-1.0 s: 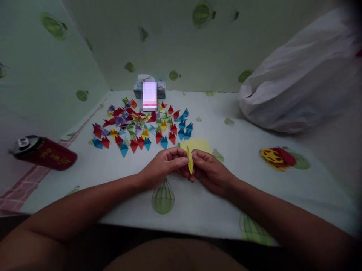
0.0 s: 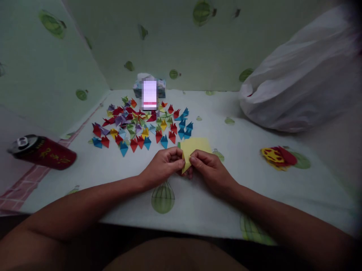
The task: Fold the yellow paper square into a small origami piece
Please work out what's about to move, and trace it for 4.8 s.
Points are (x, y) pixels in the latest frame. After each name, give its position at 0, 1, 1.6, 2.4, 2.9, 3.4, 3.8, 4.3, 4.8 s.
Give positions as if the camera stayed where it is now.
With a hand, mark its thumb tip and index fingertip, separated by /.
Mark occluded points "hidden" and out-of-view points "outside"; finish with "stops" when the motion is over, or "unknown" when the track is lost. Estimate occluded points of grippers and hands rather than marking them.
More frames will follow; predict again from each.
folded yellow paper: (186, 163) (195, 163) (197, 159) (193, 168) (193, 169) (192, 167) (192, 169) (189, 163) (192, 163)
left hand: (189, 164)/(186, 162) (188, 167)/(186, 173) (189, 158)/(189, 153) (189, 159)/(187, 168) (191, 161)/(187, 168) (190, 159)/(186, 165) (191, 162)/(185, 165) (188, 156)/(184, 161) (190, 157)/(187, 164)
right hand: (188, 158)/(190, 169) (197, 168)/(197, 160) (202, 162)/(198, 159) (198, 166)/(190, 161) (195, 165)/(188, 159) (198, 164)/(186, 159) (194, 165)/(185, 164) (195, 161)/(192, 153) (196, 160)/(193, 155)

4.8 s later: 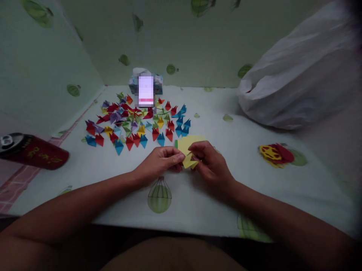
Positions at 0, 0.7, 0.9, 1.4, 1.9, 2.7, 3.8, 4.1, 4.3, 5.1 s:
folded yellow paper: (189, 161) (192, 163) (192, 162) (188, 149) (185, 152) (185, 155) (186, 160) (186, 162) (186, 162) (182, 162)
left hand: (187, 155)/(183, 162) (190, 161)/(185, 161) (190, 160)/(183, 162) (185, 154)/(178, 154) (188, 157)/(184, 153) (188, 158)/(183, 154) (190, 159)/(186, 157) (190, 160)/(187, 160) (190, 160)/(187, 162) (189, 164)/(183, 165)
right hand: (193, 158)/(190, 153) (194, 158)/(192, 154) (192, 156)/(192, 151) (192, 156)/(198, 150) (189, 158)/(191, 162) (191, 153)/(191, 161) (190, 158)/(193, 160) (188, 159)/(193, 162) (189, 159)/(192, 163) (188, 157)/(190, 165)

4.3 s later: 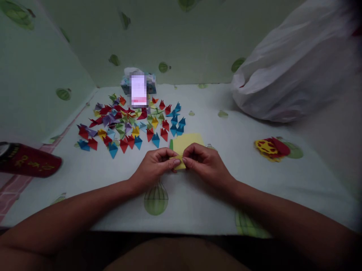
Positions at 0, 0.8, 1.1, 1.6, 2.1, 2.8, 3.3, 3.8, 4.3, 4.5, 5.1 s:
folded yellow paper: (180, 163) (176, 162) (178, 160) (179, 158) (178, 160) (176, 166) (178, 160) (179, 152) (163, 133) (161, 131) (164, 132)
left hand: (183, 160)/(181, 162) (182, 164)/(178, 166) (183, 163)/(179, 165) (183, 161)/(177, 167) (183, 162)/(181, 167) (179, 156)/(174, 164) (180, 158)/(174, 163) (177, 155)/(171, 161) (163, 137)/(157, 136) (160, 132)/(155, 133) (160, 134)/(157, 132)
right hand: (182, 159)/(186, 162) (181, 157)/(184, 165) (183, 157)/(186, 163) (183, 156)/(186, 162) (182, 157)/(187, 164) (179, 161)/(186, 169) (178, 159)/(185, 167) (173, 158)/(179, 167) (160, 136)/(168, 144) (159, 131)/(169, 139) (163, 133)/(171, 141)

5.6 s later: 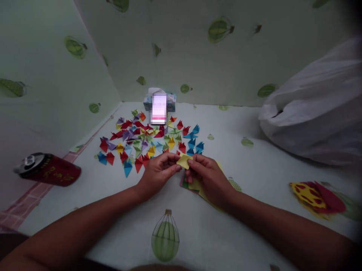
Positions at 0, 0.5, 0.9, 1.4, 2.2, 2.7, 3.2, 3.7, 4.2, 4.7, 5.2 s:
left hand: (182, 167)/(181, 160) (182, 168)/(181, 161) (180, 165)/(179, 160) (184, 169)/(182, 163) (186, 171)/(181, 165) (182, 166)/(178, 163) (185, 166)/(179, 166) (185, 166)/(182, 167) (183, 164)/(180, 165) (184, 165)/(180, 165) (186, 168)/(182, 168)
right hand: (186, 160)/(191, 171) (186, 161)/(189, 170) (187, 159)/(187, 157) (186, 160)/(190, 166) (184, 162)/(189, 168) (181, 169)/(184, 165) (182, 165)/(186, 167) (182, 166)/(186, 169) (183, 164)/(184, 168) (186, 165)/(188, 168) (186, 165)/(190, 171)

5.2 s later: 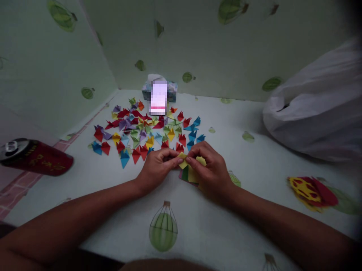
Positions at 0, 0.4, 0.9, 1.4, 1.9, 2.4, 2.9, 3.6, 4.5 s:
folded yellow paper: (183, 160) (183, 161) (184, 163) (187, 169) (182, 163) (185, 169) (182, 163) (181, 158) (183, 158)
left hand: (187, 159)/(183, 160) (186, 160)/(183, 161) (185, 159)/(183, 165) (186, 164)/(184, 170) (184, 158)/(182, 161) (184, 163)/(184, 168) (182, 159)/(181, 161) (182, 154)/(179, 155) (183, 157)/(180, 155)
right hand: (187, 157)/(191, 163) (186, 156)/(190, 159) (189, 153)/(191, 165) (186, 155)/(191, 167) (185, 158)/(190, 166) (185, 159)/(189, 169) (185, 159)/(189, 167) (186, 155)/(190, 163) (185, 158)/(187, 157)

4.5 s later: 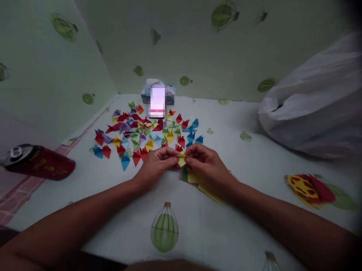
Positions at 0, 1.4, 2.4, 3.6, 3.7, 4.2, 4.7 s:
left hand: (182, 158)/(179, 156) (182, 159)/(176, 160) (182, 158)/(176, 161) (182, 157)/(176, 163) (181, 156)/(176, 161) (183, 158)/(177, 162) (184, 160)/(178, 165)
right hand: (183, 159)/(186, 158) (185, 158)/(188, 160) (183, 159)/(187, 150) (184, 156)/(185, 161) (184, 156)/(186, 161) (185, 155)/(185, 162) (184, 158)/(190, 169)

